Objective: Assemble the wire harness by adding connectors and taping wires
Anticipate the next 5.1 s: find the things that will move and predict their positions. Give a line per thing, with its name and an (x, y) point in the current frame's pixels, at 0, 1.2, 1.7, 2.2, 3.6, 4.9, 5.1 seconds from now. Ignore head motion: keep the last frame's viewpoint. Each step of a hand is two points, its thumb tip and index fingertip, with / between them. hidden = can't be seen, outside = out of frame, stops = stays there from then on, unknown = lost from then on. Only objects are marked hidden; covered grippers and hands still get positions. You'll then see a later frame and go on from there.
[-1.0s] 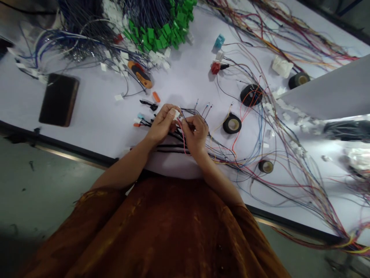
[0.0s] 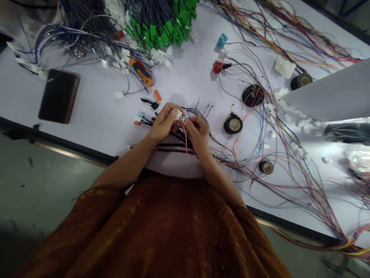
white plastic connector: (178, 114) (181, 116) (176, 113) (177, 115) (180, 117) (178, 121) (176, 117)
multicolored wire harness: (216, 155) (216, 155) (200, 150) (218, 157) (216, 156) (203, 155) (202, 154)
left hand: (179, 108)/(181, 112) (183, 111)/(183, 114) (174, 105)/(178, 110) (177, 106)/(181, 112) (181, 110)/(183, 114) (180, 105)/(183, 119) (177, 103)/(182, 114)
right hand: (186, 118)/(186, 125) (185, 118)/(186, 127) (201, 114)/(191, 120) (183, 124)/(189, 134) (184, 121)/(186, 129) (191, 117)/(193, 124) (191, 122)/(195, 119)

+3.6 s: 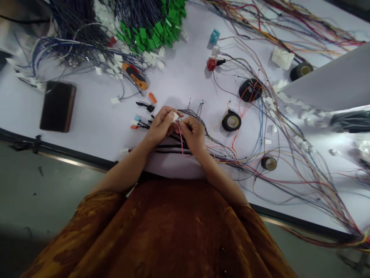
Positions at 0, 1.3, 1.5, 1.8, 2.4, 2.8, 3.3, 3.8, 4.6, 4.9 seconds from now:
white plastic connector: (175, 117) (173, 122) (172, 118) (167, 114) (167, 116) (162, 122) (163, 131) stops
multicolored wire harness: (214, 155) (202, 154) (200, 153) (213, 159) (204, 155) (204, 155) (200, 153) stops
left hand: (175, 110)/(178, 115) (174, 106)/(179, 120) (170, 104)/(178, 115) (162, 103)/(170, 109) (165, 102)/(171, 112) (163, 103)/(165, 120) (169, 114)/(166, 133) (170, 114)/(167, 131) (173, 118)/(168, 129) (171, 119)/(169, 130)
right hand: (179, 121)/(182, 130) (186, 117)/(188, 124) (186, 122)/(190, 118) (184, 137)/(183, 137) (195, 143)/(187, 137) (224, 140)/(220, 137) (205, 140)/(200, 140) (198, 142)/(196, 142) (196, 139)/(197, 141) (190, 143)/(193, 141)

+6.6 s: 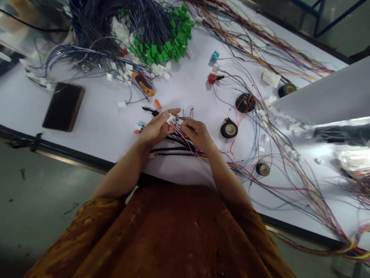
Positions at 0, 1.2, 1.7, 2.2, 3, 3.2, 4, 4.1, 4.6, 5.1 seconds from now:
white plastic connector: (172, 120) (177, 123) hidden hidden (162, 119) stops
multicolored wire harness: (199, 153) (212, 158) (210, 155) (199, 151) (209, 159) (211, 161) (214, 159) (215, 160) (212, 159) (211, 160)
thin orange wire: (238, 128) (238, 128) (238, 128) (248, 131) (253, 144) (253, 144) (248, 139) (250, 132) (248, 137) (247, 121)
left hand: (169, 111)/(178, 112) (176, 116)/(180, 121) unknown
right hand: (182, 126)/(186, 133) (182, 129)/(183, 136) (180, 133)/(181, 141) (235, 144)/(232, 145) (232, 163)/(231, 160) (234, 163)/(235, 160) (233, 163)/(236, 157) (232, 163)/(234, 160) stops

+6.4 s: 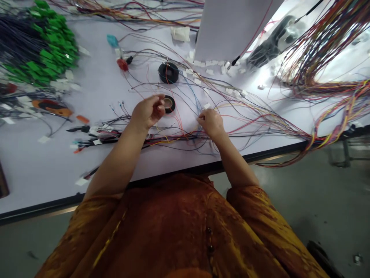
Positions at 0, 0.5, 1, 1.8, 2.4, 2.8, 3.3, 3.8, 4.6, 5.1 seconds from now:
white plastic connector: (94, 129) (94, 129) (94, 129) (94, 129) (94, 129) (94, 129) (94, 129) (94, 129) (101, 122) (100, 124)
multicolored wire harness: (165, 138) (165, 138) (170, 138) (175, 136) (168, 138) (163, 139) (128, 148) (128, 148) (144, 141) (141, 140)
thin orange wire: (176, 112) (180, 106) (186, 102) (180, 115) (180, 101) stops
thin blue wire: (199, 108) (199, 106) (198, 106) (199, 117) (200, 105) (141, 112) (123, 116) (57, 117) (91, 126) (93, 126)
left hand: (159, 100)/(162, 96) (174, 112)/(176, 111) (187, 114)/(189, 115) (184, 112)/(181, 118) (174, 109)/(173, 115) (86, 81)/(91, 89) (57, 99)/(76, 104) (86, 132)/(85, 122) (92, 116)/(101, 118) (88, 118)/(99, 119)
right hand: (200, 118)/(200, 119) (199, 120)/(200, 121) (200, 120)/(199, 122) (198, 93)/(204, 79) (184, 126)/(182, 123) (193, 124)/(191, 122) (168, 111)/(166, 99) (74, 115)/(80, 118) (108, 126)/(113, 129) (109, 127)/(110, 130)

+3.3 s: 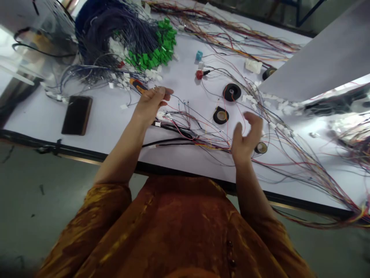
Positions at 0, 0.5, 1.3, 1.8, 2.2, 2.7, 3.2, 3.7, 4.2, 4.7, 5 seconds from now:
white plastic connector: (160, 115) (160, 115) (169, 111) (169, 112) (169, 112) (170, 113) (172, 115) (172, 114) (170, 112) (172, 114) (173, 115)
thin blue wire: (199, 115) (173, 102) (180, 115) (177, 116) (176, 116) (176, 115) (177, 116) (179, 117) stops
left hand: (164, 86)/(169, 94) (160, 115)/(161, 107) (169, 105)/(171, 109) (168, 105)/(170, 108) (168, 107)/(170, 107) (169, 109)/(171, 109) (170, 110)/(172, 110) (173, 113)/(172, 110) (174, 113)/(173, 110) (172, 111)/(174, 109) (173, 113)/(174, 110)
right hand: (235, 125)/(239, 116) (170, 102)/(173, 105) (180, 117)/(182, 121) (178, 118)/(177, 120) (176, 116)/(176, 119) (177, 114)/(176, 117) (179, 116)/(178, 120) (181, 118)/(180, 121) (178, 119)/(178, 121) (182, 117)/(182, 121) (181, 118)/(181, 121)

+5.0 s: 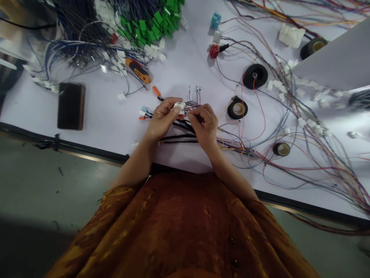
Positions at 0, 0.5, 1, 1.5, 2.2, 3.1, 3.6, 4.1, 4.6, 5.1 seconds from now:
white plastic connector: (180, 108) (181, 110) (177, 106) (177, 107) (179, 109) (178, 110) (161, 109) (160, 109) (167, 116) (167, 116)
multicolored wire harness: (221, 144) (220, 143) (222, 144) (223, 144) (221, 144) (220, 142) (223, 145) (204, 140) (211, 141) (207, 138)
left hand: (180, 108)/(181, 102) (181, 107)/(182, 104) (175, 103)/(178, 100) (176, 106)/(179, 101) (179, 109)/(181, 103) (183, 111)/(183, 106) (174, 103)/(168, 110) (172, 104)/(169, 99) (169, 96)/(173, 109) (173, 101)/(176, 110)
right hand: (190, 113)/(189, 117) (188, 114)/(189, 119) (192, 111)/(190, 111) (192, 111)/(193, 119) (187, 112)/(189, 120) (187, 116)/(184, 120) (193, 132)/(194, 123) (207, 137)/(210, 125) (267, 115)/(273, 108) (240, 49)/(233, 46)

